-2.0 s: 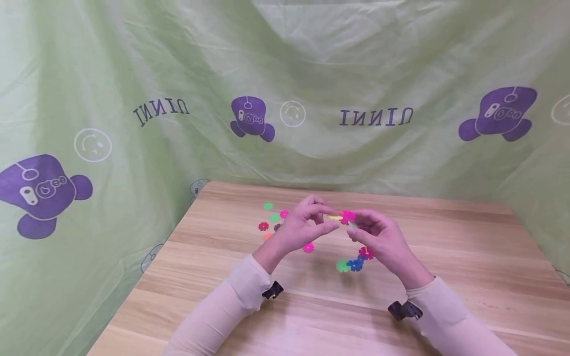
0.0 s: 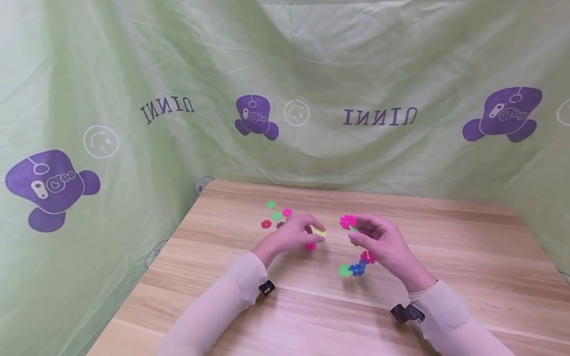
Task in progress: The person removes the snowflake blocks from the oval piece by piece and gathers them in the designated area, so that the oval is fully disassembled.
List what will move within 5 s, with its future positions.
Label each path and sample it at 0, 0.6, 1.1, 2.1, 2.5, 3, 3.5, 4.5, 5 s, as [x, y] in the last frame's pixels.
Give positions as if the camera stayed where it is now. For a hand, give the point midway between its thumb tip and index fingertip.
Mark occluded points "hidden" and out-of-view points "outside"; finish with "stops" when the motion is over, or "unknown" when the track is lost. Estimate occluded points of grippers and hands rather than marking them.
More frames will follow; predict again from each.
pink snowflake block: [347, 222] [350, 222] [348, 224] [339, 226] [337, 227] [336, 226] [335, 225] [316, 225] [303, 224]
green snowflake block: [346, 270] [348, 272] [348, 274] [348, 275] [348, 275] [339, 283] stops
blue snowflake block: [353, 268] [356, 269] [356, 271] [355, 270] [354, 270] [342, 275] stops
pink snowflake block: [368, 257] [370, 258] [369, 259] [366, 257] [365, 258] [361, 272] stops
left hand: [325, 237] [323, 240] [333, 216] [344, 230] [342, 232] [343, 231] [341, 233] [322, 228] [291, 236]

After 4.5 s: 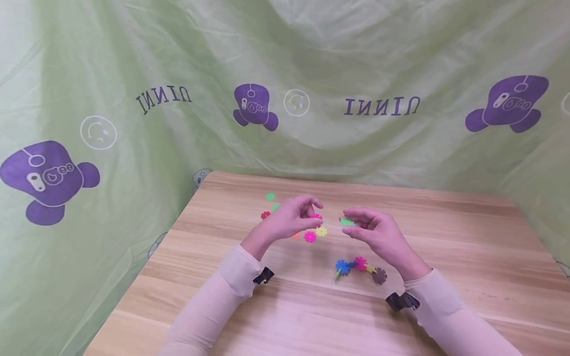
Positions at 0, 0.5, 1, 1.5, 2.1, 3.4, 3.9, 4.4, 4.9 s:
pink snowflake block: [316, 218] [303, 216] stops
green snowflake block: [346, 222] [347, 225] [347, 224] [344, 225] [335, 218] [327, 215] [302, 223] [289, 241] [286, 244]
green snowflake block: [338, 274] [338, 274] [338, 274] [338, 274] [338, 274] [351, 226] stops
blue snowflake block: [342, 266] [342, 266] [342, 266] [342, 266] [342, 266] [361, 226] stops
pink snowflake block: [360, 263] [360, 263] [360, 263] [360, 263] [360, 263] [368, 247] stops
yellow snowflake block: [371, 269] [371, 269] [371, 269] [371, 269] [371, 269] [364, 258] stops
brown snowflake block: [379, 276] [379, 276] [379, 276] [379, 276] [379, 276] [359, 265] [360, 263] stops
left hand: [322, 220] [291, 228] [289, 227] [342, 228] [334, 221] [326, 219] [301, 221] [291, 239] [292, 235]
right hand: [345, 223] [345, 227] [345, 227] [342, 222] [336, 249] [354, 232] stops

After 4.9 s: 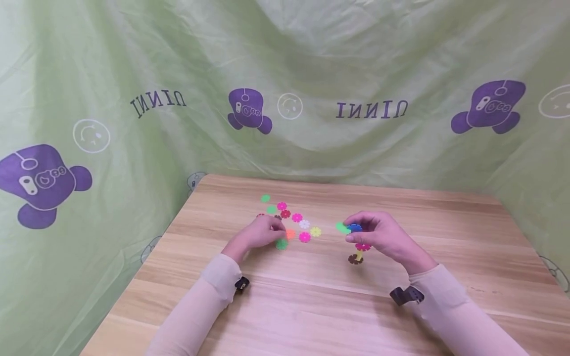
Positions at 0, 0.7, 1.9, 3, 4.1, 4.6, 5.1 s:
green snowflake block: [343, 228] [342, 226] [340, 220] [333, 209] [309, 201] [298, 206] hidden
blue snowflake block: [354, 228] [352, 227] [349, 219] [348, 214] stops
pink snowflake block: [362, 246] [360, 245] [358, 239] [356, 236] [359, 235] stops
yellow snowflake block: [359, 255] [356, 253] [353, 247] [352, 245] [355, 243] [356, 241] [356, 238]
brown snowflake block: [355, 259] [351, 257] [350, 250] [348, 248] [351, 246] [353, 244] [352, 241]
left hand: [287, 236] [340, 228] [344, 225] [341, 220] [313, 202] [300, 207] [313, 200]
right hand: [347, 234] [346, 230] [346, 224] [345, 219] stops

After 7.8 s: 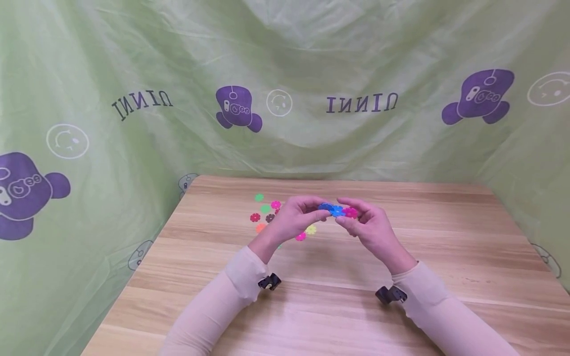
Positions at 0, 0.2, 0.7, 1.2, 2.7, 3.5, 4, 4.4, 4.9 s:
blue snowflake block: [325, 208] [325, 209] [324, 208] [325, 207] [311, 201] [286, 217] [283, 224] stops
left hand: [332, 213] [332, 215] [331, 214] [329, 214] [317, 202] [286, 216] [283, 218] [297, 212] [328, 213]

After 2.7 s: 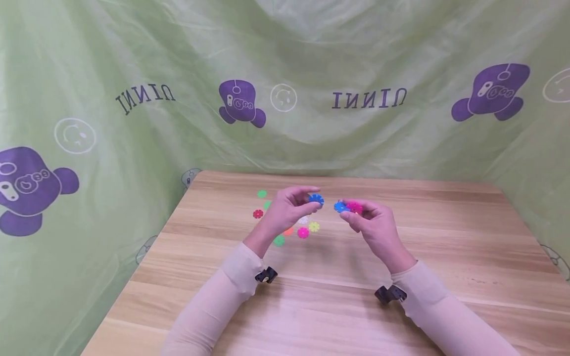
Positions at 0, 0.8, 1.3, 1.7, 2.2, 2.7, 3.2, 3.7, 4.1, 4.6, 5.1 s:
blue snowflake block: [315, 200] [289, 215] [286, 221] stops
blue snowflake block: [340, 207] [340, 209] [339, 211] [338, 213] [338, 209] [334, 210] [332, 204] [331, 205] [332, 205] [323, 197] [310, 200]
pink snowflake block: [354, 207] [354, 211] [354, 212] [352, 213] [352, 209] [346, 208] [345, 203] [343, 204] stops
left hand: [322, 201] [290, 213] [287, 215] [301, 210] [332, 213] [338, 215] [335, 209] [337, 209] [336, 208] [331, 207] [315, 201]

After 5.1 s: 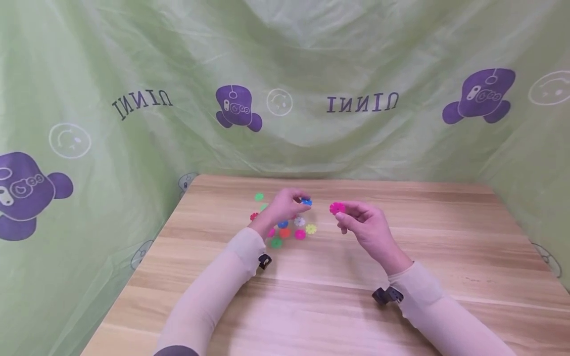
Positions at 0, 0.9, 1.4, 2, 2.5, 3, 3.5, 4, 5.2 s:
pink snowflake block: [338, 209] [337, 212] [332, 211] [325, 217] [319, 214] [317, 217] [307, 211] [252, 194] [251, 204]
left hand: [311, 203] [301, 207] [323, 206] [331, 222] [325, 219] [323, 222] [310, 213] [254, 192] [306, 206]
right hand: [336, 211] [335, 217] [332, 216] [330, 215] [330, 219] [330, 221] [331, 221] stops

